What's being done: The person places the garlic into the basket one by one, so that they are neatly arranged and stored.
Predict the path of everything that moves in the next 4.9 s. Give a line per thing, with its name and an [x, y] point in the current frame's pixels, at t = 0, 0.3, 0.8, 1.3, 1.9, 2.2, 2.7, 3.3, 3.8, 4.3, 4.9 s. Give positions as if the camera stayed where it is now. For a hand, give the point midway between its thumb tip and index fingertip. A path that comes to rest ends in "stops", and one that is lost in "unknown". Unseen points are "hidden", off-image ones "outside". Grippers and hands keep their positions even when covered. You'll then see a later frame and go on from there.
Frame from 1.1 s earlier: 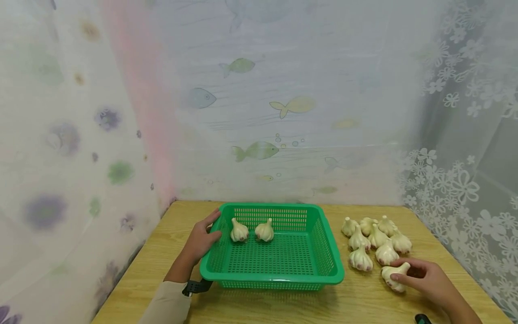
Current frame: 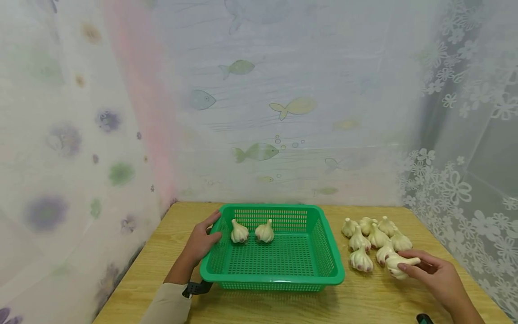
white garlic bulb: [398, 265] [398, 264] [401, 258] [397, 242] [377, 223] [370, 215] [345, 206] [320, 203] [305, 203] [298, 211] [292, 221]
right hand: [399, 257] [399, 256] [400, 250] [394, 239] [373, 223] [365, 215] [343, 207] [317, 204] [302, 204] [295, 213] [290, 222]

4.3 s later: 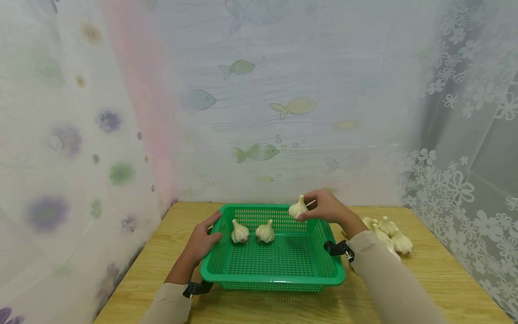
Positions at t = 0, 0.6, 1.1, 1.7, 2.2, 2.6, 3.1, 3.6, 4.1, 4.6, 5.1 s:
white garlic bulb: [298, 211] [292, 221] [286, 228] [285, 233] stops
right hand: [295, 213] [291, 222] [286, 228] [285, 233] [283, 233] [284, 234] [282, 234] [282, 229] [285, 220] [291, 211] [307, 212]

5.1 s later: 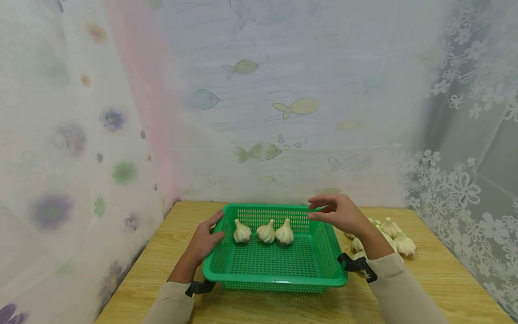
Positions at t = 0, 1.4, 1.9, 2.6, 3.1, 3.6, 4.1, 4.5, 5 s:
right hand: [307, 209] [389, 222] [393, 225] [412, 232] [410, 238] [409, 239] [408, 241] stops

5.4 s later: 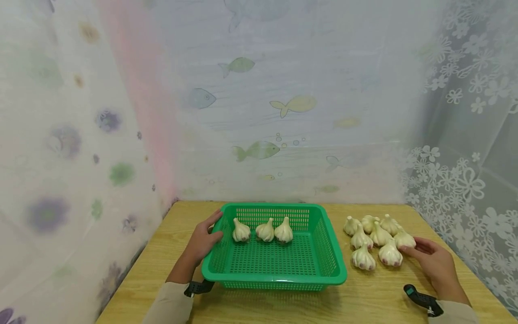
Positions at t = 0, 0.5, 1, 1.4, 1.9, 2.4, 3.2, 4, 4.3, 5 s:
white garlic bulb: [404, 239] [406, 236] [411, 233] [413, 230] [414, 225] [414, 223] [411, 221] [394, 210] [385, 204] [349, 198]
right hand: [405, 239] [410, 235] [415, 234] [412, 229] [415, 223] [416, 222] [412, 221] [392, 210] [382, 206] [347, 200]

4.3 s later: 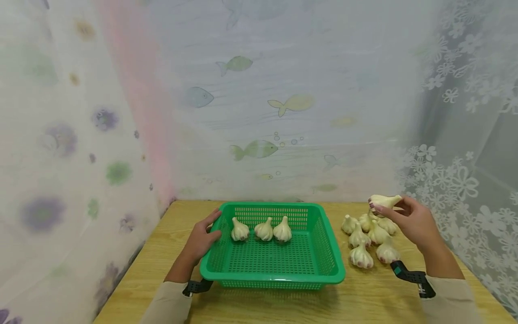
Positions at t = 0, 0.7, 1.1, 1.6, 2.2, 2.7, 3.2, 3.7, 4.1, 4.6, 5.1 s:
white garlic bulb: [382, 203] [347, 197] [326, 201] [309, 208] [302, 218] [299, 222] [299, 227] [301, 232] stops
right hand: [379, 205] [345, 199] [323, 199] [308, 200] [299, 210] [297, 215] [296, 220] [297, 220] [297, 220] [297, 219] [299, 213]

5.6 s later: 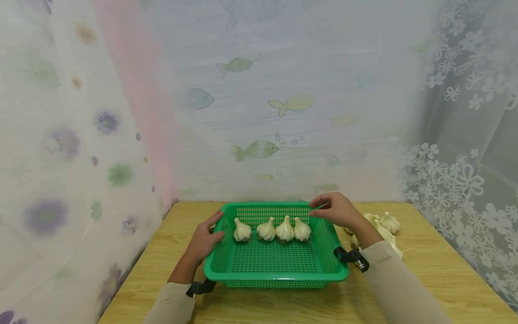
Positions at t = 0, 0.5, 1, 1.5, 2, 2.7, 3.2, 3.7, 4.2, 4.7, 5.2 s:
white garlic bulb: [392, 253] [392, 253] [392, 253] [392, 253] [392, 253] [389, 251] [389, 252] [390, 252] [390, 251] [389, 243] [379, 229]
right hand: [307, 210] [332, 209] [366, 211] [383, 226] [387, 234] [385, 239] [384, 242] [385, 242] [385, 244] [385, 238] [374, 223]

